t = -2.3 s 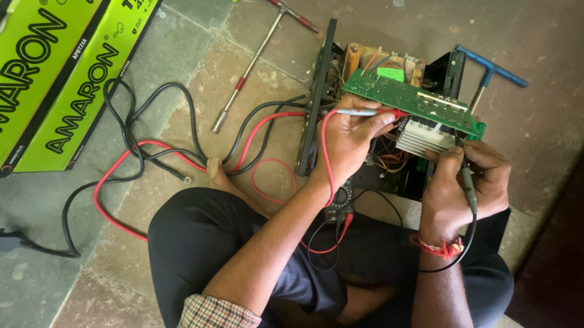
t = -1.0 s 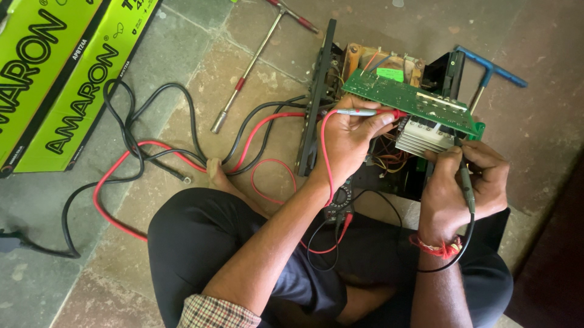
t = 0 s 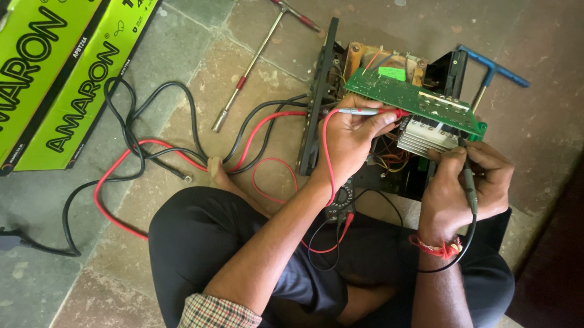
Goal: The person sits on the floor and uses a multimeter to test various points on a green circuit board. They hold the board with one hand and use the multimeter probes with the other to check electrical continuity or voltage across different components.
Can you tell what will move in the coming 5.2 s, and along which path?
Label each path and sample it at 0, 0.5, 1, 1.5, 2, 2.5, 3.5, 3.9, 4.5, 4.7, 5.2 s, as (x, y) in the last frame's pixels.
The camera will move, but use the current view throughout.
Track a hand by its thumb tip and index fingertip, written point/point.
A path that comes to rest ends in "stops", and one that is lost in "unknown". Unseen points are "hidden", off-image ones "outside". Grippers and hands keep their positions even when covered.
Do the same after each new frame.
black multimeter probe: (468, 176) (468, 176) (471, 180) (469, 179) (473, 180) stops
right hand: (459, 153)/(465, 154) (460, 153)/(466, 154) (462, 155)/(468, 157) (461, 153)/(468, 156) (463, 155)/(473, 155) (470, 159)/(475, 161) stops

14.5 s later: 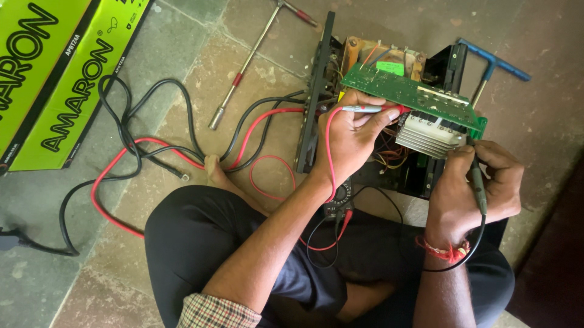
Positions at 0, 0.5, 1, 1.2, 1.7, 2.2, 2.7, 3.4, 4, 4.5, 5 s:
green circuit board with heat sink: (412, 95) (412, 95) (412, 95) (412, 96) (412, 105) (419, 111) (421, 112) (431, 102) (449, 116) (440, 123) (429, 112)
red multimeter probe: (377, 108) (377, 109) (377, 109) (377, 110) (377, 115) (379, 123) (381, 121) (387, 112) (402, 131) (396, 136) (389, 127)
black multimeter probe: (477, 177) (477, 177) (477, 177) (476, 177) (475, 179) (482, 190) hidden hidden hidden hidden (488, 206)
left hand: (391, 112)/(382, 104) (391, 114)/(383, 105) (392, 114)/(382, 105) (392, 114)/(383, 106) (392, 116)/(383, 106) (394, 129)/(384, 118) (395, 127)/(390, 118) (403, 118)/(393, 106) (418, 132)/(410, 121) (414, 138)/(407, 129) (403, 131)/(395, 121)
right hand: (470, 152)/(475, 154) (470, 152)/(475, 154) (468, 150)/(477, 151) (468, 152)/(473, 153) (466, 156)/(475, 153) (472, 158)/(481, 163) (492, 194)/(498, 194) (517, 237)/(520, 238) outside outside (489, 190)/(494, 168)

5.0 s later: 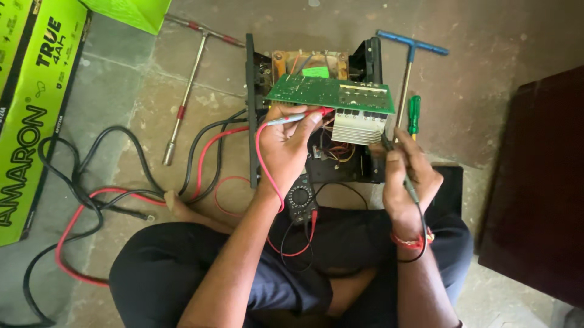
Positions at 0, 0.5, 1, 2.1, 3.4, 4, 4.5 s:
black multimeter probe: (401, 169) (394, 152) (390, 151) (392, 151) stops
right hand: (397, 154)/(399, 134) (379, 133)/(387, 125) (377, 130)/(385, 120) (378, 131)/(384, 120) (381, 129)/(391, 119) (381, 129)/(389, 120) (379, 129)/(386, 120)

